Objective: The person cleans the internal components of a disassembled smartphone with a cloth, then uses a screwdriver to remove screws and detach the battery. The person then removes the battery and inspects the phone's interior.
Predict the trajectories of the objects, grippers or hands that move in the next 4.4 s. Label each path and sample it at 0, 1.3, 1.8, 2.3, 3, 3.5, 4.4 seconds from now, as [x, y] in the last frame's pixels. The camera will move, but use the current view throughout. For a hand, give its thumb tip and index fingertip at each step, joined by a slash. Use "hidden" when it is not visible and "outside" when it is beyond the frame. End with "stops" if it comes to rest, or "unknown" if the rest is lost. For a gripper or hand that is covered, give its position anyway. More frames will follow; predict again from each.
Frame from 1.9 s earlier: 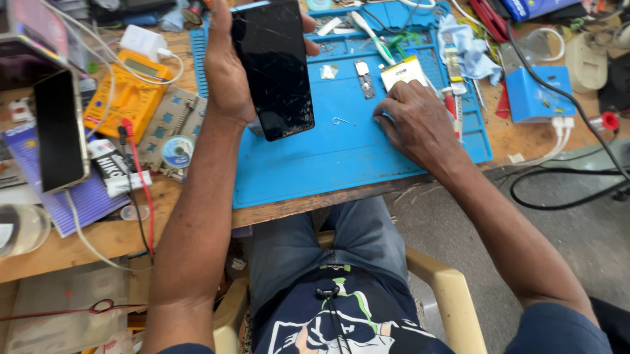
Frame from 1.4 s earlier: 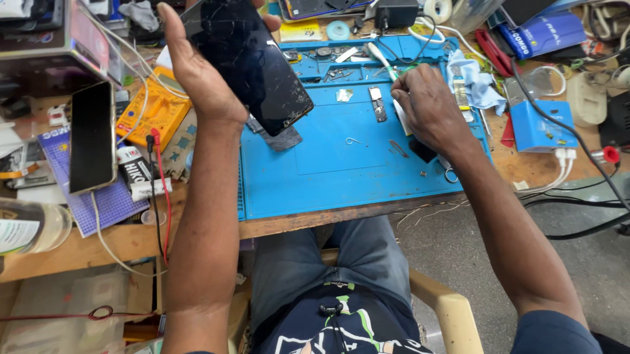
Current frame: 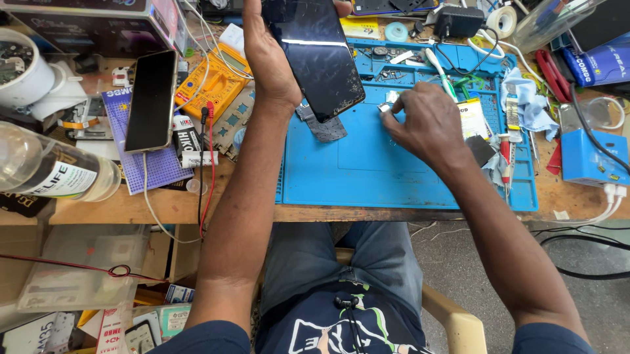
black smartphone with cracked screen: [315, 53] [360, 93] [343, 93] [332, 93] [366, 100] [368, 97] [386, 120]
small thin metal blade: [444, 153] [444, 153] [444, 153] [444, 153] [444, 153] [448, 133] [457, 94]
left hand: outside/[318, 2] [312, 42]/[366, 49] unknown
right hand: [387, 117]/[401, 114] [443, 171]/[446, 166] [408, 152]/[412, 148] [461, 191]/[466, 181] [463, 176]/[460, 165] [399, 151]/[390, 143] [458, 108]/[455, 89]

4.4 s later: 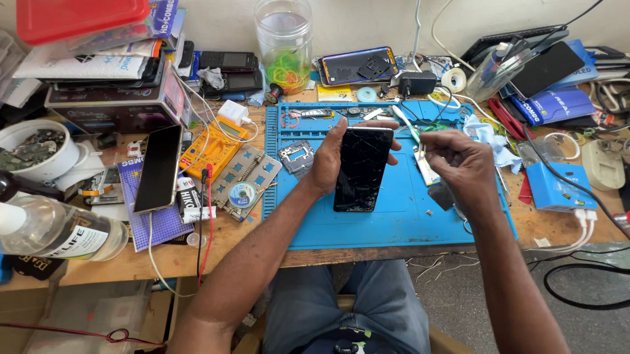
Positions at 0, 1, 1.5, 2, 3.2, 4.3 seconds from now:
small thin metal blade: [417, 143] [388, 131] [387, 130] [401, 125] [395, 135] [408, 155]
left hand: [340, 115]/[395, 124] [349, 122]/[392, 138] [349, 123]/[390, 142] [345, 120]/[391, 137] [340, 120]/[384, 132] [350, 140]/[396, 151]
right hand: [426, 153]/[420, 138] [390, 129]/[402, 117] [390, 130]/[400, 119] [410, 123]/[420, 114] [397, 136]/[409, 140] [417, 153]/[426, 151]

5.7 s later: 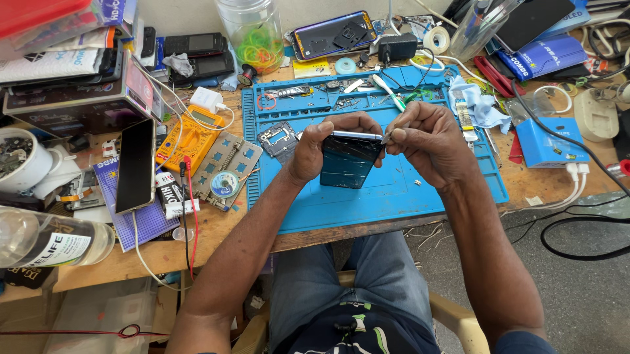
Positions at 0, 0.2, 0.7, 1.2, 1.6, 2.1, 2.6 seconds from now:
right hand: [399, 132]/[403, 127] [408, 132]/[416, 127] [399, 143]/[409, 137] [397, 142]/[405, 137] [398, 141]/[405, 137] [398, 142]/[404, 138] [397, 137]/[402, 127]

